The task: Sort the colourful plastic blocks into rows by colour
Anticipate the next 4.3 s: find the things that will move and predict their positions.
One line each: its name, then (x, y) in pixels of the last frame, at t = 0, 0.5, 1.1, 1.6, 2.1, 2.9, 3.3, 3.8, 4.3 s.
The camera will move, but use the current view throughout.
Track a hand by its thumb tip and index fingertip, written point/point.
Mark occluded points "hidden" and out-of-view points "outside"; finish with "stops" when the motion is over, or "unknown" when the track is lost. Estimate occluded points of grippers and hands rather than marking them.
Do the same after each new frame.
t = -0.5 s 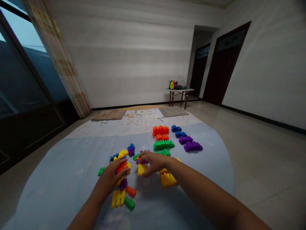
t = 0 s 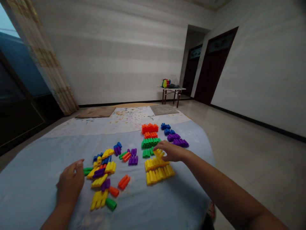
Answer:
yellow three-tube block: (159, 154) (166, 160) (166, 158) (165, 159) stops
orange two-tube block: (124, 183) (124, 183) (124, 183) (124, 183) (124, 183) (125, 182) (128, 176) (153, 131) (153, 134)
left hand: (80, 163)/(84, 161) (80, 168)/(85, 168) stops
right hand: (164, 159)/(153, 152) (173, 161)/(161, 157) (169, 164)/(164, 153) (169, 164)/(162, 154) (169, 164)/(163, 154) (121, 193)/(122, 179) (128, 182)/(121, 171) (156, 133)/(151, 129) (154, 135)/(149, 131)

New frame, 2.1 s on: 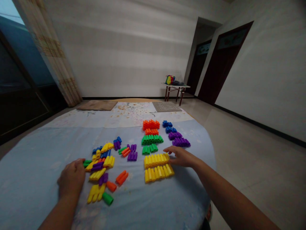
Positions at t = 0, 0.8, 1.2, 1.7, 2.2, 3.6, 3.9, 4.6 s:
orange two-tube block: (122, 178) (123, 177) (126, 171) (154, 128) (154, 131) hidden hidden hidden
orange two-tube block: (126, 152) (126, 152) (126, 152) (126, 152) (126, 152) (138, 136) (150, 127) hidden
right hand: (169, 163)/(163, 152) (118, 188)/(120, 174) (126, 179)/(119, 166) (157, 131)/(152, 126) (155, 132)/(150, 128) (140, 140)/(133, 133) (152, 131)/(148, 125) (122, 167)/(122, 164)

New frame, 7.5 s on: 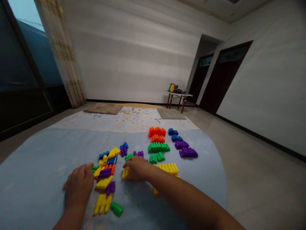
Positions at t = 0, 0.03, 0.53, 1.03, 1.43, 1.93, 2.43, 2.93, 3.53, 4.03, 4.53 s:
yellow three-tube block: (127, 172) (127, 170) (168, 154) (164, 180) (163, 181) stops
yellow three-tube block: (103, 203) (103, 203) (103, 203) (103, 203) (103, 203) (103, 203) hidden hidden (144, 157) (172, 154) (159, 165)
yellow three-tube block: (104, 183) (104, 183) (104, 183) (104, 183) (104, 183) (104, 183) (104, 183) (118, 180) (135, 173) stops
left hand: (89, 166)/(93, 165) (88, 166)/(93, 165) (89, 165)/(93, 165) (89, 165)/(92, 164) (89, 166)/(93, 165) (89, 168)/(93, 167) (89, 168)/(94, 167) (90, 167)/(94, 166) (94, 166)/(95, 165) stops
right hand: (125, 181)/(123, 166) (125, 179)/(124, 164) (169, 160)/(165, 149) (164, 192)/(158, 174) (162, 191)/(156, 177) (140, 197)/(136, 186) (102, 211)/(104, 207) (124, 180)/(123, 173) (141, 165)/(141, 152) (169, 157)/(170, 151) (154, 164)/(157, 160)

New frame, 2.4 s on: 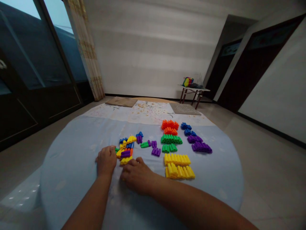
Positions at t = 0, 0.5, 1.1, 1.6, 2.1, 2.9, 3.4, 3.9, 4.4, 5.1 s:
yellow three-tube block: hidden hidden (157, 145) (184, 146) (171, 154) (169, 156) stops
yellow three-tube block: (126, 160) (135, 161) (150, 156) stops
left hand: (113, 148)/(116, 149) (113, 148)/(116, 148) (116, 147)/(116, 147) (118, 147)/(116, 148) (117, 147)/(116, 149) (117, 148)/(117, 149) (117, 147)/(117, 148) (154, 154)/(152, 153) (163, 161)/(162, 156) (167, 155)/(162, 152)
right hand: (123, 181)/(125, 179) (140, 161)/(139, 156) (155, 151)/(155, 140) (181, 148)/(182, 143) (166, 152)/(169, 149) (168, 154)/(166, 151) (167, 154)/(165, 151) (169, 154)/(165, 151) (171, 153)/(165, 151) (190, 153)/(187, 149)

